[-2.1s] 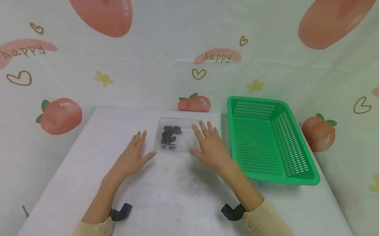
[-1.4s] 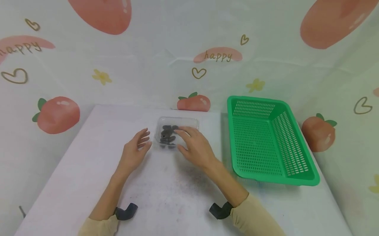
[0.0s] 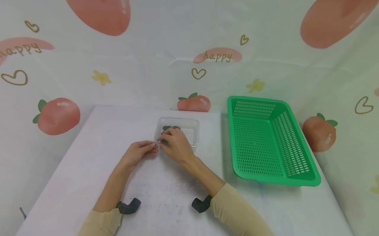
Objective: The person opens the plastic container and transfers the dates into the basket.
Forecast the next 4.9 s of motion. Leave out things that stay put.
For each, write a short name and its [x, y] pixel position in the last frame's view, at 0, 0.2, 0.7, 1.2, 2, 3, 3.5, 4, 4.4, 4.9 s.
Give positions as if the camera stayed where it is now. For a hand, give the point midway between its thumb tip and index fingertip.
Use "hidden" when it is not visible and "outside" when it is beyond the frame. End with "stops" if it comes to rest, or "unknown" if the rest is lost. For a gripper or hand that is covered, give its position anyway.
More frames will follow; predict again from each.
clear plastic clamshell container: [177, 134] [177, 134] [177, 134] [177, 133] [178, 133] [179, 131] [179, 129] [179, 127] stops
left hand: [152, 145] [153, 145] [152, 145] [152, 145] [153, 144] [155, 145] [154, 146] [156, 139] stops
right hand: [157, 142] [155, 143] [154, 143] [153, 144] [154, 143] [155, 120] [166, 112] [186, 103] [193, 102] [198, 104]

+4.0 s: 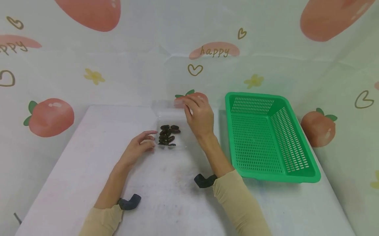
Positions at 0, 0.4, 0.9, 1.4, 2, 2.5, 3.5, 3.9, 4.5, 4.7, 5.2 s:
dark brown date: [171, 138] [171, 138] [171, 138] [171, 138] [171, 138] [171, 138] [172, 136] [172, 132] [174, 120] [179, 118] [199, 109]
right hand: [183, 101] [190, 100] [195, 102] [192, 109] [176, 125] [174, 127] [171, 136] [169, 134] [171, 121] [176, 119] [197, 110]

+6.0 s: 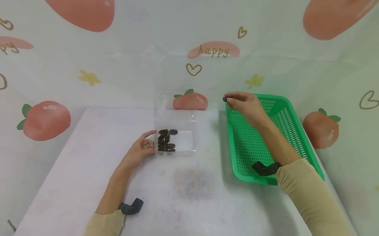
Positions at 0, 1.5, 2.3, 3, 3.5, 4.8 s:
dark brown date: [226, 99] [236, 115] stops
right hand: [225, 97] [238, 115] [236, 117] [240, 105] [234, 100] [190, 116]

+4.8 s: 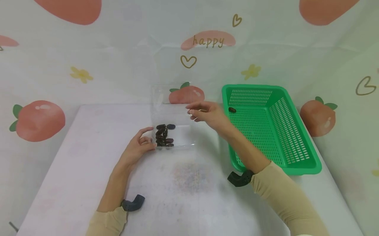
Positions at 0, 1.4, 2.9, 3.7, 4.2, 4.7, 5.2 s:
dark brown date: [169, 140] [169, 140] [168, 140] [166, 131] [164, 121] [192, 107] [212, 100]
right hand: [186, 110] [169, 130] [166, 141] [162, 131] [163, 120] [191, 106] [212, 98]

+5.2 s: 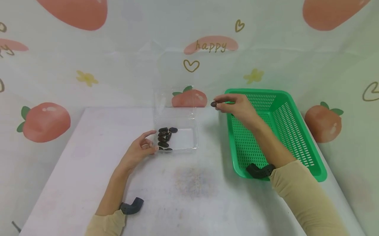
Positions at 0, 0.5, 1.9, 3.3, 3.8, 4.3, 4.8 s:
dark brown date: [214, 104] [231, 101] [243, 115] stops
right hand: [215, 102] [233, 101] [246, 114] [236, 101] [220, 102] [201, 105] [179, 110]

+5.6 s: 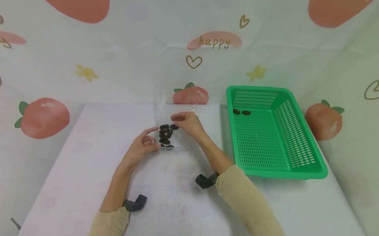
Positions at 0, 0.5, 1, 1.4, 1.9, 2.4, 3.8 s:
dark brown date: [174, 127] [174, 127] [173, 126] [173, 126] [171, 123] [175, 116] [235, 98]
right hand: [171, 121] [174, 125] [171, 128] [171, 127] [170, 124] [175, 115] [237, 97]

